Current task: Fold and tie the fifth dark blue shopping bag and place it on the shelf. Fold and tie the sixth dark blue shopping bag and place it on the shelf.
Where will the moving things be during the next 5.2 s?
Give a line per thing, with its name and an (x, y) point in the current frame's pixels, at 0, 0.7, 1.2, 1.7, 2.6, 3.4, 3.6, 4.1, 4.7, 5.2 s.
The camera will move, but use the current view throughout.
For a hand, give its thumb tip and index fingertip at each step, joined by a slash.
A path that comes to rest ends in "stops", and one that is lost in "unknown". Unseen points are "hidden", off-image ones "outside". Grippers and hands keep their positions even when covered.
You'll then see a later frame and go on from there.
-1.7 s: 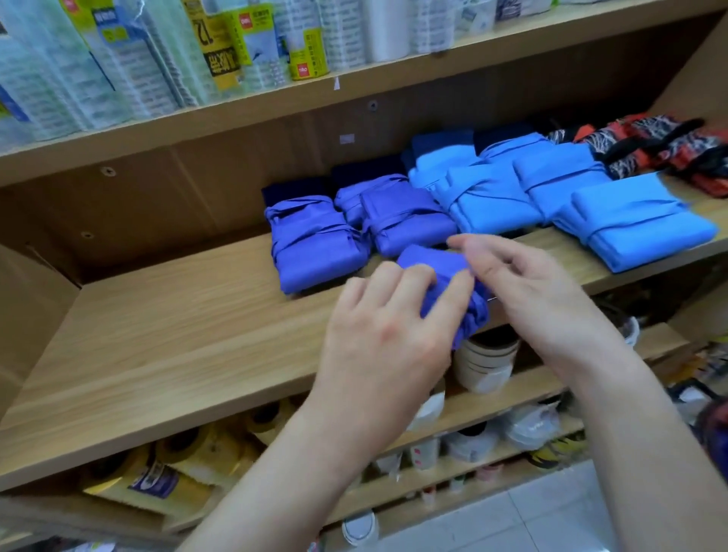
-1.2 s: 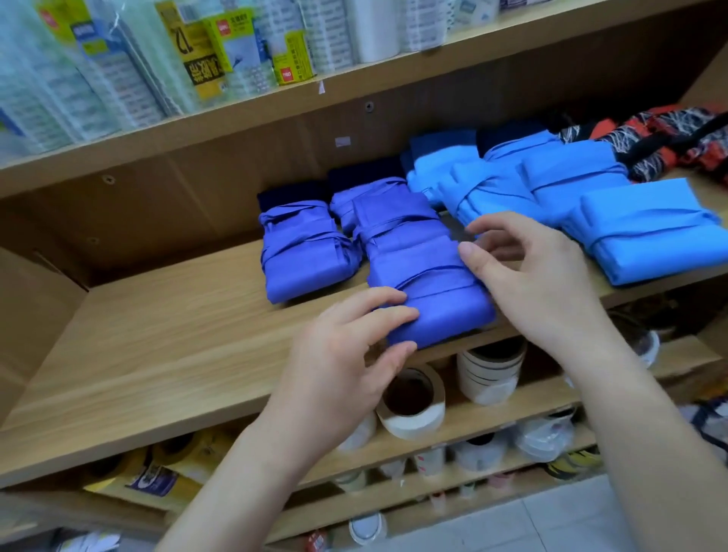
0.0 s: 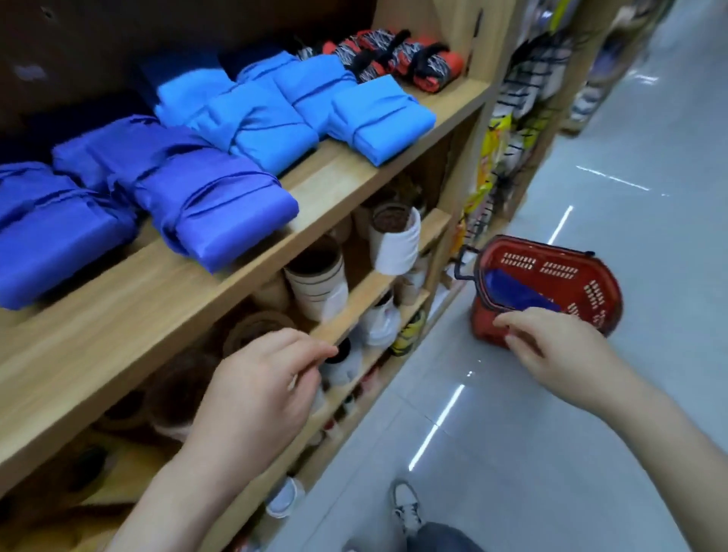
dark blue shopping bag: (518, 294) (518, 294) (518, 294) (518, 294) (567, 250) (610, 169) (622, 151) (622, 196) (594, 324) outside
left hand: (321, 364)/(336, 352) (536, 303)/(548, 306) (536, 250)/(545, 252) (512, 290)/(506, 283) (578, 233)/(578, 220) (630, 137)/(621, 144) (647, 121)/(645, 114) (632, 137)/(624, 138) (659, 301)/(634, 292) outside
right hand: (509, 338)/(494, 327) outside/(720, 331) (646, 280)/(640, 272) (558, 302)/(559, 298) (596, 248)/(586, 239) (662, 119)/(647, 122) (666, 109)/(669, 115) (657, 128)/(621, 97) (638, 270)/(616, 257) (559, 375)/(566, 363)

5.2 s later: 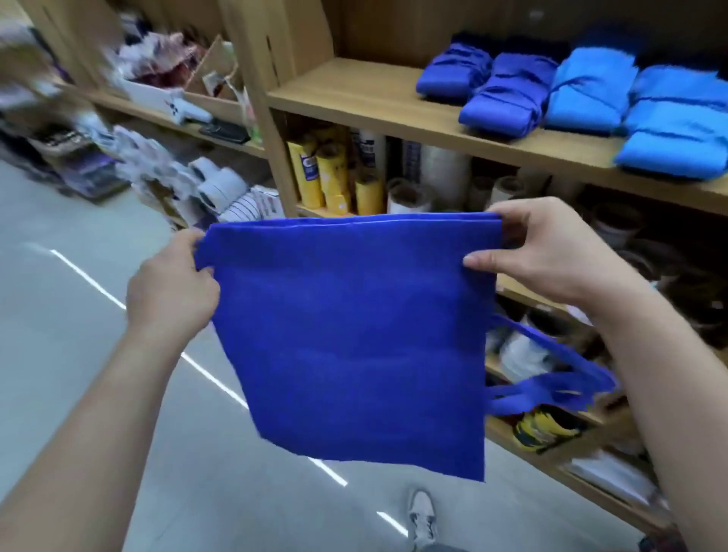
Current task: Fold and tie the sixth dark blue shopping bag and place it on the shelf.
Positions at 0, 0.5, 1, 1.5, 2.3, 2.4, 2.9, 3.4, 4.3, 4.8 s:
dark blue shopping bag: (358, 341) (387, 216) (337, 124) (367, 103) (369, 105) (369, 104) (373, 79) (387, 93) (362, 87) (381, 109)
left hand: (213, 270)/(211, 245) (334, 122)/(329, 75) (258, 35)/(266, 1) (285, 32)/outside (300, 102)/(328, 92) (282, 116)/(320, 89) (284, 77)/(283, 82) (274, 107)/(300, 94) (262, 59)/(262, 50) (292, 76)/(295, 70)
right hand: (462, 262)/(468, 253) (405, 102)/(416, 66) (424, 123)/(451, 107) outside (350, 165)/(363, 108) (362, 153)/(371, 108) (401, 93)/(408, 99) (404, 109)/(412, 117) (416, 81)/(416, 72) (411, 93)/(416, 91)

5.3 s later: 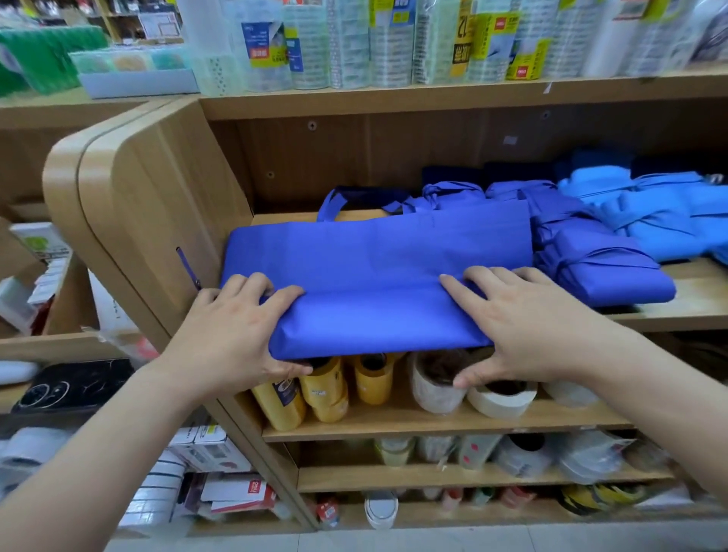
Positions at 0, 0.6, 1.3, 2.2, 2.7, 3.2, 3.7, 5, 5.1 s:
dark blue shopping bag: (381, 282) (379, 282) (381, 281) (381, 334) (355, 282) (365, 274) (365, 324) (358, 291) (362, 302)
left hand: (312, 365)/(297, 293) (230, 325)/(238, 320) (211, 317)/(222, 284) (360, 319)/(339, 294) (339, 279)/(342, 257) (335, 280)/(329, 257) (291, 367)/(340, 303) (304, 349)/(352, 317) (299, 364)/(355, 326)
right hand: (448, 370)/(444, 270) (518, 305)/(503, 300) (483, 249)/(495, 187) (455, 206)/(432, 149) (395, 220)/(441, 140) (405, 284)/(385, 228) (409, 331)/(375, 288) (365, 251)/(401, 206) (353, 255)/(396, 201)

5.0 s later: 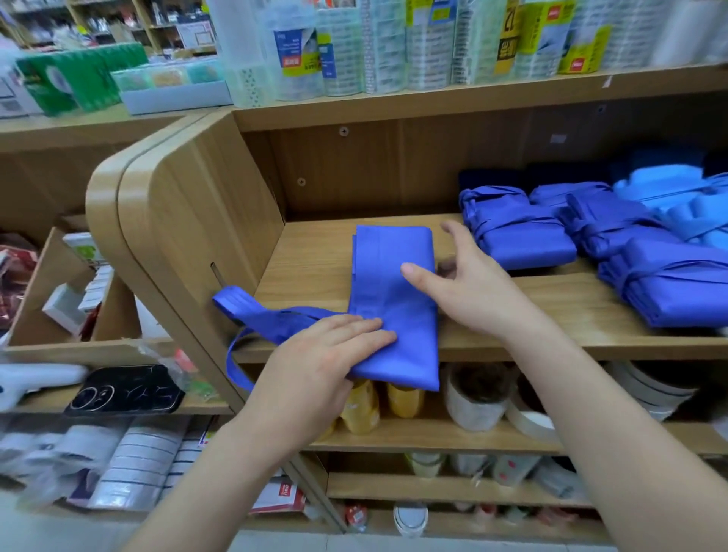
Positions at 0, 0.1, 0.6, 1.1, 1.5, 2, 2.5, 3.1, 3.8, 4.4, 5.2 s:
dark blue shopping bag: (394, 307) (398, 318) (408, 311) (411, 298) (412, 305) (439, 329) (524, 291) (535, 289) (534, 293) (548, 353) (510, 355)
left hand: (337, 369)/(387, 334) (332, 385)/(390, 345) (370, 357)/(395, 328) (415, 300)/(375, 282) (404, 269)/(401, 268) (443, 312)/(424, 306) (331, 264)/(334, 313) (421, 302)/(430, 283) (360, 345)/(346, 331) (359, 189)/(436, 215) (409, 128)/(506, 204)
right hand: (401, 264)/(439, 215) (388, 268)/(433, 209) (418, 264)/(425, 238) (444, 223)/(428, 254) (463, 251)/(434, 258) (425, 333)/(422, 284) (521, 295)/(525, 270) (541, 298)/(551, 279) (532, 289)/(481, 235) (530, 340)/(490, 220) (493, 333)/(434, 289)

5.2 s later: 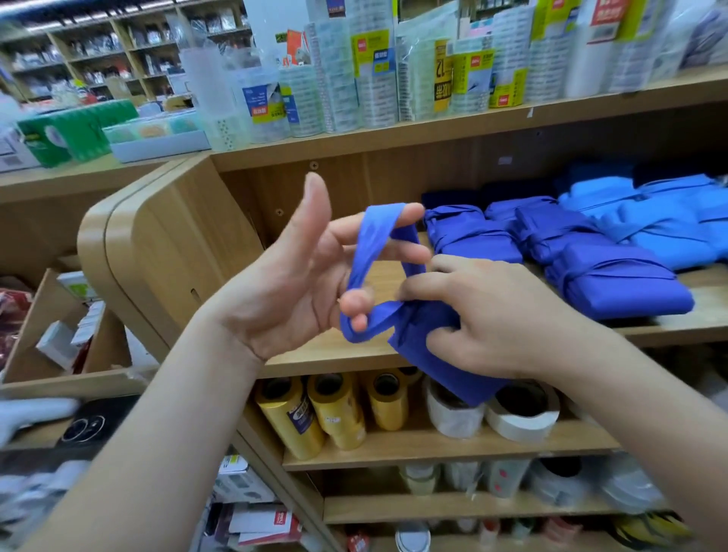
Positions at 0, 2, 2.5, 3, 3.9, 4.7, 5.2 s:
dark blue shopping bag: (438, 347) (444, 292) (439, 316) (454, 298) (474, 255) (465, 257) (481, 288)
right hand: (431, 331)/(383, 298) (471, 283)/(444, 250) (459, 292)/(444, 268) (476, 261)/(468, 249) (467, 237)/(511, 227) (507, 218)/(496, 219) (583, 261)/(580, 227)

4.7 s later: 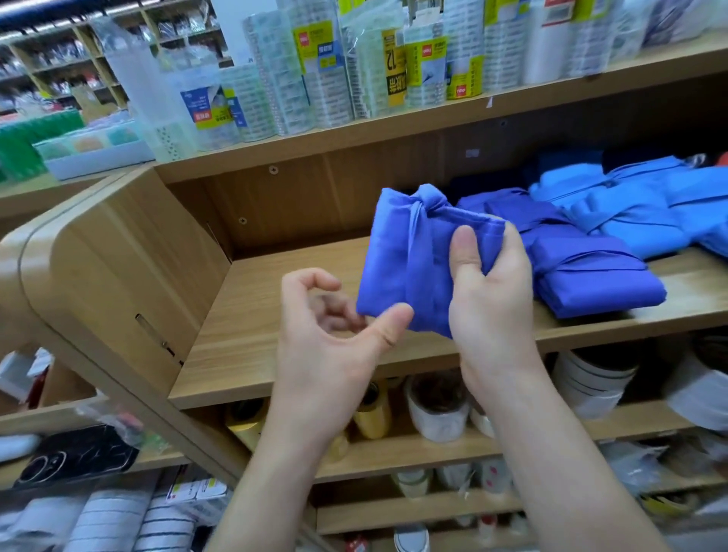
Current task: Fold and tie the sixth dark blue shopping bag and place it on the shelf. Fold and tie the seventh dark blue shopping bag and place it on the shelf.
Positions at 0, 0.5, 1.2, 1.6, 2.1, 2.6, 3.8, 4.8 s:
dark blue shopping bag: (423, 262) (445, 293) (481, 295) (481, 297) (481, 297) hidden hidden hidden
left hand: (415, 306)/(343, 278) (404, 311)/(432, 266) (492, 320)/(472, 290) (457, 313)/(461, 297) (518, 495)/(543, 502) outside outside outside
right hand: (463, 219)/(453, 219) (547, 259)/(542, 222) (593, 292)/(602, 251) (703, 318)/(694, 282) outside outside outside outside

